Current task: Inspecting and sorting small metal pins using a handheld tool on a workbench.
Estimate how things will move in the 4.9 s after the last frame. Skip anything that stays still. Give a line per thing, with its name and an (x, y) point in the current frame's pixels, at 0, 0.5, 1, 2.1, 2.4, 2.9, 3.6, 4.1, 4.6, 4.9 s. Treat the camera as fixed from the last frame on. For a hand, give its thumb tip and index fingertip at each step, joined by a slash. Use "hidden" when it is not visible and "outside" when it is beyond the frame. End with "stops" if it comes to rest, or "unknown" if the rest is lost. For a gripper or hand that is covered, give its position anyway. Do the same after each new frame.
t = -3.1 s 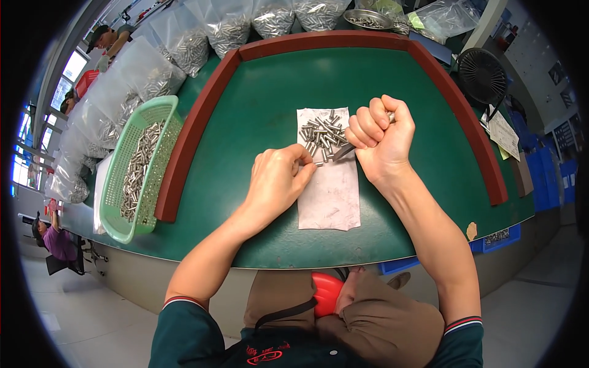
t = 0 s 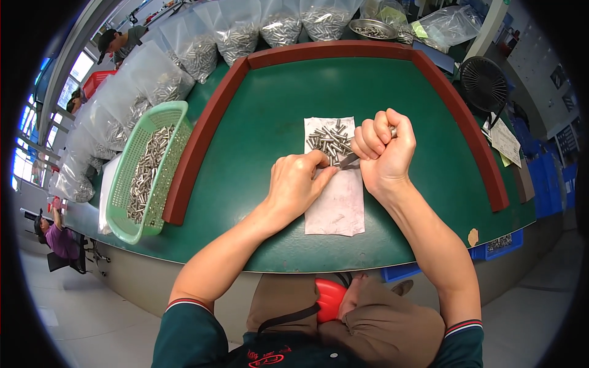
small metal pin: (335, 166) (318, 157) (321, 156) (329, 179) (331, 177) (312, 157) hidden hidden hidden hidden
small metal pin: hidden hidden hidden hidden hidden hidden (322, 158) (318, 162) (323, 177) (323, 179)
handful of metal pins: hidden (290, 177) (298, 176) (306, 178) hidden hidden hidden (297, 172) (299, 183) (298, 183)
left hand: (330, 172)/(320, 167) (308, 157)/(307, 156) (314, 155)/(319, 154) (324, 179)/(318, 178) (324, 179)/(319, 178) (305, 152)/(308, 156) (317, 161)/(311, 158) (310, 164)/(304, 160) (314, 180)/(308, 178) (313, 179)/(309, 178)

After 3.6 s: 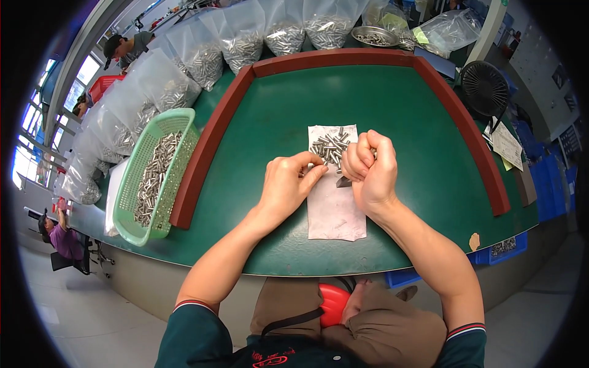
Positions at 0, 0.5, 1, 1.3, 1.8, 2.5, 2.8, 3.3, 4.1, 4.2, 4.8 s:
small metal pin: (325, 165) (322, 168) (326, 183) (327, 185) (325, 180) (322, 171) (311, 162) (304, 160) hidden hidden hidden
handful of metal pins: hidden (301, 179) (303, 189) (302, 189) (299, 184) (295, 177) (288, 182) (292, 175) hidden hidden hidden
left hand: (320, 168)/(315, 165) (314, 171)/(308, 167) (318, 186)/(312, 185) (317, 186)/(313, 184) unknown

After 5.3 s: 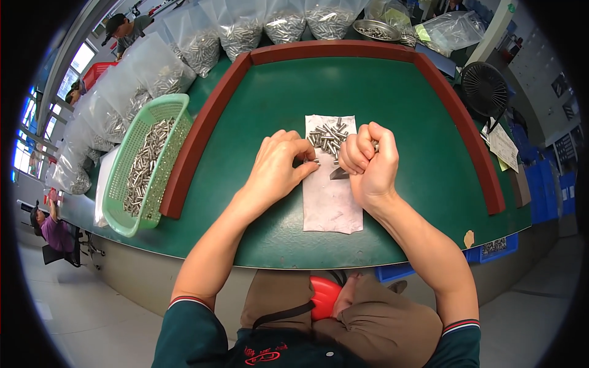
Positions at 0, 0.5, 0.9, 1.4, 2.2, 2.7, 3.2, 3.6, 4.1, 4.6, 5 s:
small metal pin: (314, 161) (317, 169) (321, 167) (328, 166) (322, 147) (321, 172) (323, 173) stops
left hand: (310, 165)/(305, 159) (311, 165)/(303, 164) (322, 169)/(307, 169) (317, 171)/(318, 165) (318, 154)/(318, 147) (317, 176)/(314, 170) (317, 175)/(316, 169) (317, 175)/(319, 168) (318, 171)/(319, 164) (318, 178)/(319, 171) (319, 177)/(319, 171)

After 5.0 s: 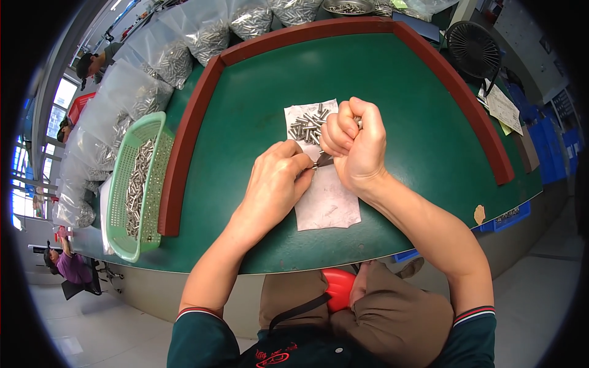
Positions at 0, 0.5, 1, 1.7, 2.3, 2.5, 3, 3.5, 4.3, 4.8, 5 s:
metal scraper tool: (325, 159) (322, 163) (334, 151) (333, 155) (332, 158) (330, 159) (325, 161) (325, 162) (322, 163) (335, 150) (331, 163)
small metal pin: (313, 167) (313, 166) (309, 162) (303, 145) (309, 165) stops
left hand: (306, 171)/(305, 165) (305, 174)/(306, 167) (303, 166)/(302, 161) (302, 151)/(302, 147) (304, 169)/(303, 164) (304, 167)/(301, 164) (304, 166)/(301, 163) (304, 166)/(303, 163) (305, 168)/(305, 163) stops
right hand: (351, 98)/(356, 132) (331, 102)/(336, 139) (365, 90)/(368, 125) unknown

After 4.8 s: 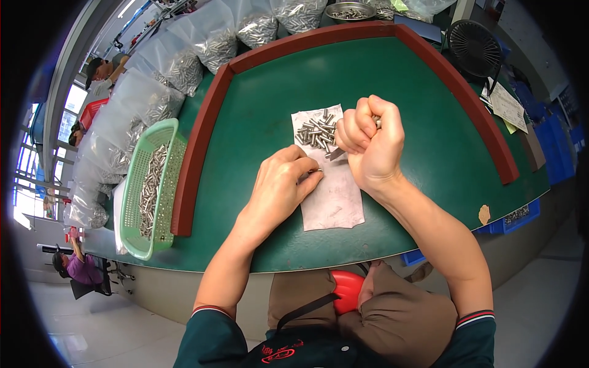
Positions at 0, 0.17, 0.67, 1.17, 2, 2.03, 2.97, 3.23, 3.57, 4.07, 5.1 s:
metal scraper tool: (337, 153) (333, 165) (333, 167) (334, 167) (336, 165) (335, 166) (334, 165) (333, 163) (332, 167) (332, 169) (329, 171)
small metal pin: (318, 167) (318, 167) (318, 166) (309, 141) hidden hidden hidden hidden hidden hidden hidden
small metal pin: hidden hidden hidden hidden hidden hidden (307, 154) (314, 162) (322, 173) stops
left hand: (315, 176)/(311, 168) (312, 175)/(310, 169) (310, 168)/(306, 167) (305, 147)/(305, 143) (241, 135)/(238, 105) (246, 142)/(242, 106) (300, 158)/(297, 152) (308, 166)/(303, 161) (314, 177)/(309, 174) stops
right hand: (370, 96)/(373, 133) (353, 106)/(361, 140) (349, 109)/(357, 139) (352, 108)/(360, 138) (356, 108)/(364, 138) (356, 108)/(364, 138) (353, 108)/(362, 138) (356, 109)/(363, 142) (356, 113)/(363, 144) (357, 114)/(360, 147) (349, 120)/(352, 156)

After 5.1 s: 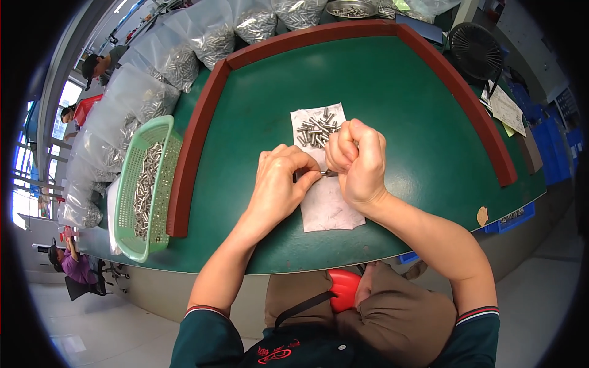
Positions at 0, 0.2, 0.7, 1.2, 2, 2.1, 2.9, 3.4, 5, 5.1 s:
small metal pin: (323, 173) (297, 147) (270, 155) hidden hidden hidden hidden hidden hidden hidden
small metal pin: hidden hidden (288, 154) (295, 154) (301, 152) (297, 150) (281, 138) hidden hidden hidden
left hand: (312, 174)/(307, 171) (293, 150)/(295, 146) (262, 128)/(273, 141) (286, 157)/(282, 152) (298, 161)/(295, 159) (294, 156)/(290, 151) (275, 137)/(286, 134) (287, 132)/(287, 141) (294, 144)/(299, 143) (287, 137)/(295, 142)

